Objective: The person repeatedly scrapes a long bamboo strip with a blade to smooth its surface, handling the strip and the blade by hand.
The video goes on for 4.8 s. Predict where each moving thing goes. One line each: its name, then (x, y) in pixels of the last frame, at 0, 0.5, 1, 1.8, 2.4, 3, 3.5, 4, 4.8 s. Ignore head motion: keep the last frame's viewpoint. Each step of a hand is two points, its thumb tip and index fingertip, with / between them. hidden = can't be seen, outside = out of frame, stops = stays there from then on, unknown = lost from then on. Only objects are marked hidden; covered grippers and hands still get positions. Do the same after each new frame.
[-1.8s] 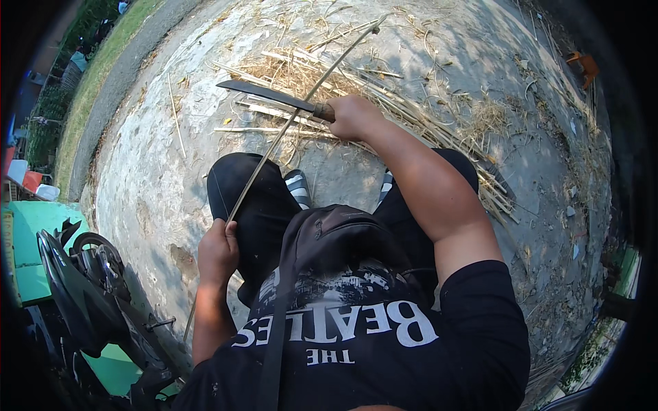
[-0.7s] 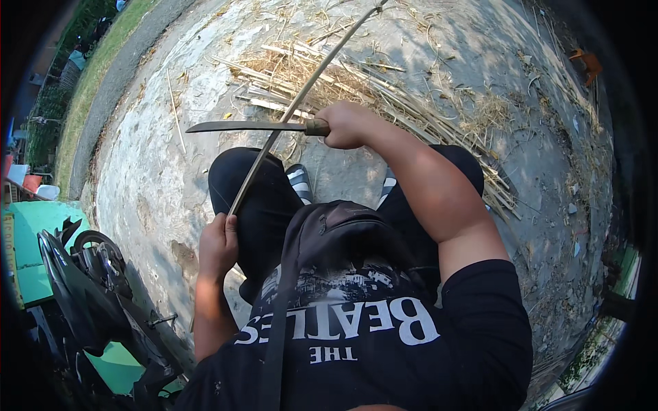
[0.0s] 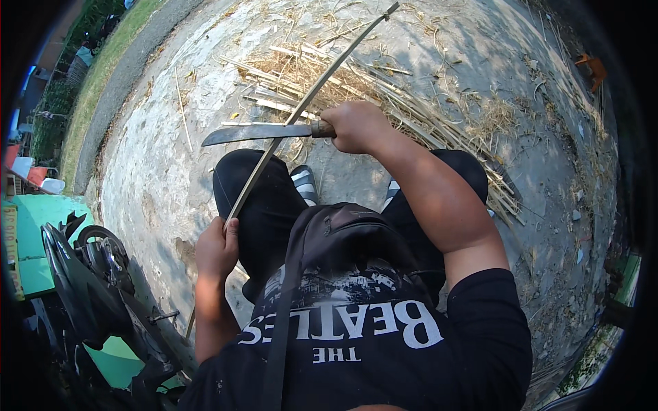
machete with wooden handle: (271, 130) (269, 132) (274, 123) (291, 99) (294, 109) (269, 134) (267, 138) (266, 146) (259, 158)
left hand: (235, 220)/(227, 235) (240, 218)/(230, 235) (239, 216)/(230, 232) (242, 218)/(231, 232) (237, 217)/(228, 228) (238, 216)/(230, 228) stops
right hand: (339, 137)/(333, 130) (338, 138)/(331, 134) (342, 131)/(336, 127) (351, 126)/(345, 122) (353, 131)/(347, 126) (338, 142)/(330, 136) (336, 149)/(329, 145) (337, 148)/(329, 142) (326, 150)/(321, 145)

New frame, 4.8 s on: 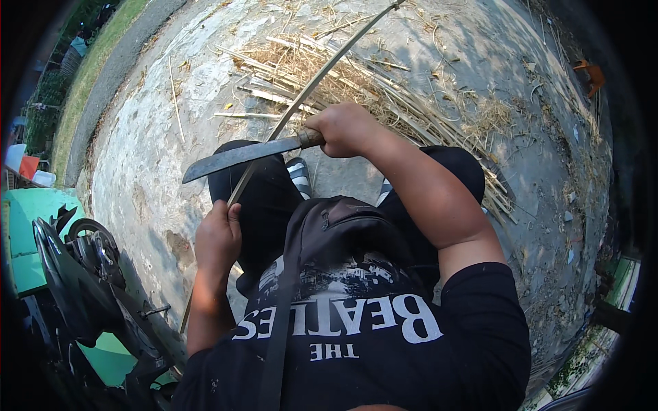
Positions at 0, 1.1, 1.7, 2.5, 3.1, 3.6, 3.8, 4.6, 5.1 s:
long bamboo strip: (271, 139) (266, 147) (269, 139) (264, 136) (262, 138) (266, 131) (261, 133) (263, 127) (264, 126)
machete with wooden handle: (255, 151) (280, 82) (249, 152) (247, 150) (244, 168) (244, 155) (251, 123) (242, 152) (242, 158)
left hand: (235, 204)/(226, 218) (233, 216)/(227, 232) (231, 213)/(226, 230) (233, 210)/(229, 226) stops
right hand: (324, 144)/(318, 138) (337, 118)/(334, 108) (321, 143)/(316, 137) (316, 149)/(312, 141) (311, 150)/(307, 146) (313, 138)/(308, 132) (319, 127)/(317, 119) (308, 138)/(303, 135) (307, 140)/(308, 135)

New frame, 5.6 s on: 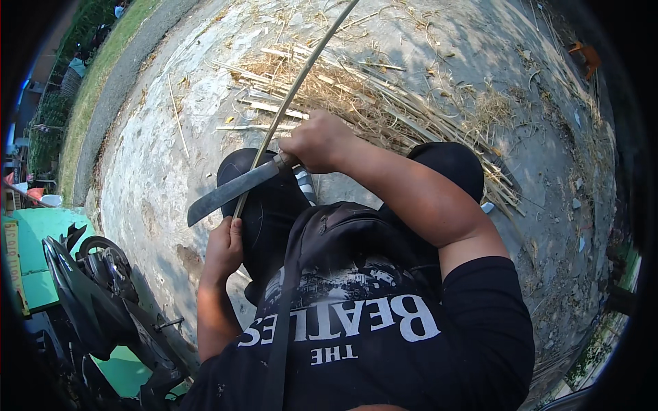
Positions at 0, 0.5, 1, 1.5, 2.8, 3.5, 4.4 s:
machete with wooden handle: (242, 184) (241, 181) (243, 182) (269, 96) (272, 84) (255, 119) (298, 57)
left hand: (237, 217)/(236, 233) (238, 219)/(236, 233) (236, 219)/(236, 235) (233, 219)/(235, 235) (231, 222)/(233, 239) (233, 255)/(237, 267) (232, 249)/(232, 263)
right hand: (302, 149)/(303, 146) (300, 149)/(301, 147) (299, 151)/(301, 146) (333, 113)/(338, 103) (341, 96)/(341, 93) (326, 117)/(328, 110) (350, 94)/(352, 87)

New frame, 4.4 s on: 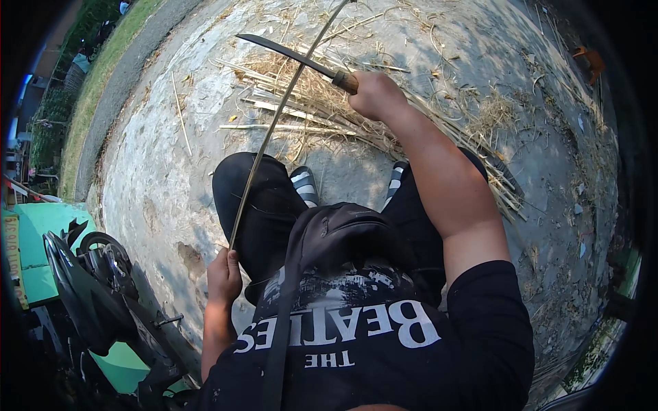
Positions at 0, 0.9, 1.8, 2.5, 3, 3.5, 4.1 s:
long bamboo strip: (263, 147) (261, 148) (258, 150) (253, 155) (253, 157) (263, 163) (258, 169)
machete with wooden handle: (299, 58) (276, 88) (287, 75) (249, 143) (253, 145) (255, 147) (255, 161)
left hand: (233, 250)/(233, 263) (236, 248)/(235, 263) (232, 248)/(235, 258) (233, 248)/(238, 260) (233, 249)/(238, 261) (237, 261)/(243, 273) (241, 245)/(237, 255)
right hand: (352, 95)/(353, 88) (340, 115)/(338, 109) (341, 108)/(341, 100) (319, 141)/(314, 135) stops

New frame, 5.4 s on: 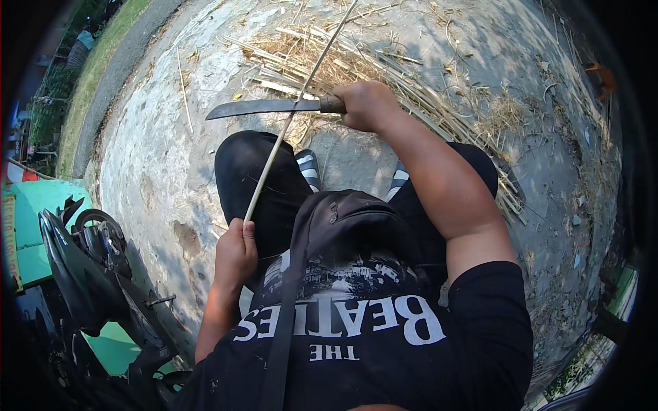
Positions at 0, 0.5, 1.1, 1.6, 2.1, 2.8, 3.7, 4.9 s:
machete with wooden handle: (277, 105) (279, 107) (276, 90) (289, 86) (297, 85) (272, 87) (263, 138) (284, 95)
left hand: (248, 222)/(245, 235) (244, 231)/(243, 245) (244, 240)/(244, 252) (235, 244)/(234, 257) (224, 251)/(223, 261) (239, 223)/(231, 229) (238, 219)/(233, 233) (225, 237)/(221, 249)
right hand: (345, 111)/(343, 106) (343, 110)/(342, 106) (345, 103)/(343, 98) (355, 99)/(354, 92) (362, 94)/(360, 89) (347, 93)/(348, 90) (329, 113)/(331, 111) (359, 96)/(355, 94)

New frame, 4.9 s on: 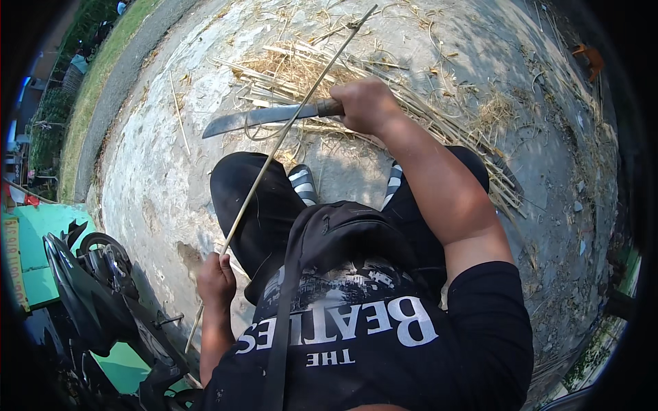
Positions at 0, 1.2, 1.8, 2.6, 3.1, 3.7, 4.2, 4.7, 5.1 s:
long bamboo strip: (267, 162) (265, 160) (257, 162) (250, 163) (254, 156) (254, 166) (248, 165) (252, 162) (254, 164)
machete with wooden handle: (273, 114) (271, 110) (286, 79) (282, 73) (281, 69) (304, 64) (340, 23) (287, 42) (276, 95)
left hand: (227, 253)/(223, 265) (221, 257)/(219, 268) (214, 265)/(213, 275) (213, 270)/(212, 277) (233, 239)/(224, 249) (221, 241)/(218, 257) (211, 259)/(210, 272) (216, 255)/(216, 269) (226, 252)/(227, 265)
right hand: (345, 108)/(341, 108) (342, 104)/(339, 100) (351, 92)/(350, 89) (352, 92)/(351, 85) (353, 87)/(352, 82) (366, 87)/(365, 81) (380, 70)/(382, 65) (349, 83)/(351, 75) (347, 104)/(346, 96)

